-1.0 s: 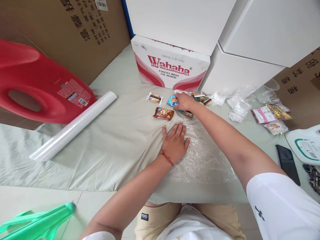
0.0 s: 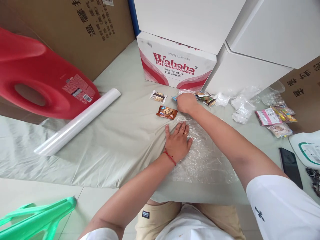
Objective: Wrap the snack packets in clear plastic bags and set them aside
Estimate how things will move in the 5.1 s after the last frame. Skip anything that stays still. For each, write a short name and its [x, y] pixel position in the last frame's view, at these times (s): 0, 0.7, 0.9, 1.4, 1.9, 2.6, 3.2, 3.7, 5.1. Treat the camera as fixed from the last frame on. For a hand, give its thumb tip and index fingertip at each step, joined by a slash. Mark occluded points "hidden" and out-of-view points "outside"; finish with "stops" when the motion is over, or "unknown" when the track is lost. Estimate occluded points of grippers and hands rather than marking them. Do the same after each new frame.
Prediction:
blue cracker packet: [175, 99] [217, 146] [204, 156] [208, 157] [206, 151] [215, 156] stops
clear plastic wrap sheet: [203, 152] [203, 152] [203, 152] [203, 152] [204, 149] [207, 152] [207, 152] [206, 148] [205, 140]
left hand: [192, 138]/[189, 126] [189, 136]/[190, 126] [188, 135]/[189, 126] [189, 137]/[189, 126] [189, 133]/[189, 126] [193, 142]/[190, 129] [190, 138]/[190, 128] [189, 139]/[190, 130] [180, 136]/[184, 129]
right hand: [177, 106]/[179, 103] [216, 147]/[208, 140] [205, 161]/[197, 152] [204, 161]/[198, 147] [197, 156]/[193, 148] [221, 184]/[216, 171] [213, 180]/[208, 171] [216, 156]/[209, 153] [203, 139]/[205, 142]

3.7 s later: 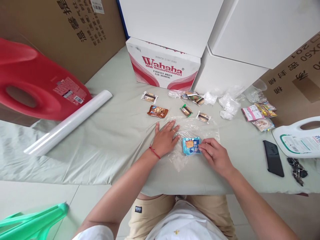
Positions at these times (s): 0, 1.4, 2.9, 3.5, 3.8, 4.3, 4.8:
blue cracker packet: [191, 145] [191, 145] [191, 145] [191, 145] [192, 141] [203, 145] [199, 145]
clear plastic wrap sheet: [194, 143] [194, 136] [195, 137] [192, 141] stops
left hand: [179, 135]/[180, 127] [170, 132]/[174, 126] [181, 139]/[186, 136] [170, 128]/[172, 127] [179, 135]/[175, 134] [173, 141]/[172, 142] [179, 142]/[171, 138]
right hand: [203, 149]/[197, 146] [192, 135]/[195, 138] [192, 123]/[191, 121] [196, 152]/[185, 150] [194, 153]/[184, 151] [199, 158]/[191, 154] [184, 162]/[176, 155]

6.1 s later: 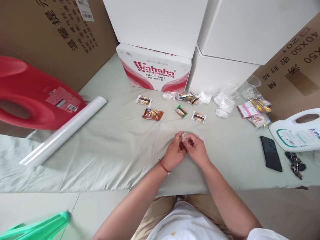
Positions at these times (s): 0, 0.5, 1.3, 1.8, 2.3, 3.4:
blue cracker packet: [184, 140] [189, 142] [182, 142] [178, 150] [176, 158] [264, 105]
clear plastic wrap sheet: [185, 139] [189, 142] [182, 142] [178, 148] [177, 156] [264, 105]
left hand: [186, 149]/[185, 133] [178, 144]/[187, 147] [177, 148]/[183, 140] [178, 140]/[175, 146] [179, 145]/[179, 150] [174, 139]/[178, 137]
right hand: [182, 139]/[181, 141] [173, 166]/[174, 151] [186, 140]/[180, 138] [184, 141]/[180, 136] [183, 146]/[180, 147] [218, 138]/[217, 139]

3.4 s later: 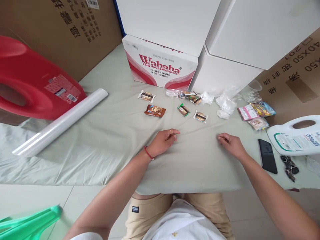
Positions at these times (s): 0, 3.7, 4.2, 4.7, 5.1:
pink snack packet in clear plastic: hidden [262, 100] [285, 91] [196, 123] [190, 126]
left hand: [176, 137]/[180, 135] [177, 138]/[179, 138] [188, 136]/[187, 139] [193, 124]/[194, 121] [193, 124]/[193, 122]
right hand: [219, 138]/[217, 139] [259, 99]/[258, 99] [282, 101]/[292, 98] [199, 132]/[202, 129] [194, 134]/[196, 132]

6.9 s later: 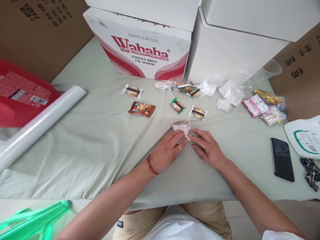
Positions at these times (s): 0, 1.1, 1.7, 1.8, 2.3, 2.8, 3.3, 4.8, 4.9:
pink snack packet in clear plastic: [182, 130] [173, 149] [170, 153] [171, 154] [171, 155] [172, 161] [204, 152] [293, 97] [293, 97]
crumpled clear plastic wrap: [232, 92] [232, 92] [232, 92] [232, 92] [232, 92] [232, 92] [232, 92] hidden [230, 101]
left hand: [180, 145]/[190, 142] [177, 136]/[180, 132] [176, 135]/[176, 133] [177, 134]/[176, 131] [178, 136]/[175, 140] [178, 138]/[176, 144] [181, 140]/[179, 141] [168, 132]/[171, 132] [171, 131]/[173, 131]
right hand: [194, 145]/[188, 136] [183, 139]/[180, 134] [179, 136]/[178, 136] [180, 137]/[179, 138] [183, 136]/[181, 136] [179, 141]/[179, 143] [212, 140]/[212, 145] unknown

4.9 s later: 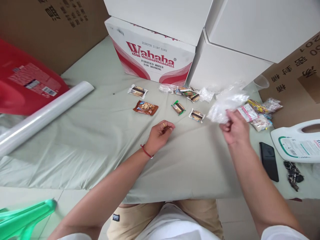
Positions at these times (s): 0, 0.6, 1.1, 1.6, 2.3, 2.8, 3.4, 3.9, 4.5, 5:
crumpled clear plastic wrap: [225, 106] [182, 131] [180, 126] [180, 133] [178, 127] [185, 126] [185, 130] [194, 145] [201, 155] [207, 152]
left hand: [173, 129]/[174, 130] [183, 137]/[178, 132] [177, 130]/[173, 129] [180, 130]/[174, 132] [172, 122]/[170, 129] [165, 118]/[164, 122] [163, 117]/[167, 120] [185, 148]/[180, 149] [178, 133]/[177, 136] [180, 125]/[178, 134]
right hand: [218, 109]/[218, 111] [184, 133]/[185, 136] [191, 131]/[189, 131] [185, 135]/[186, 134] [193, 130]/[195, 131] [211, 136]/[211, 138] [221, 129]/[225, 121] [189, 161]/[183, 158] [204, 183]/[196, 178] [210, 182]/[203, 178]

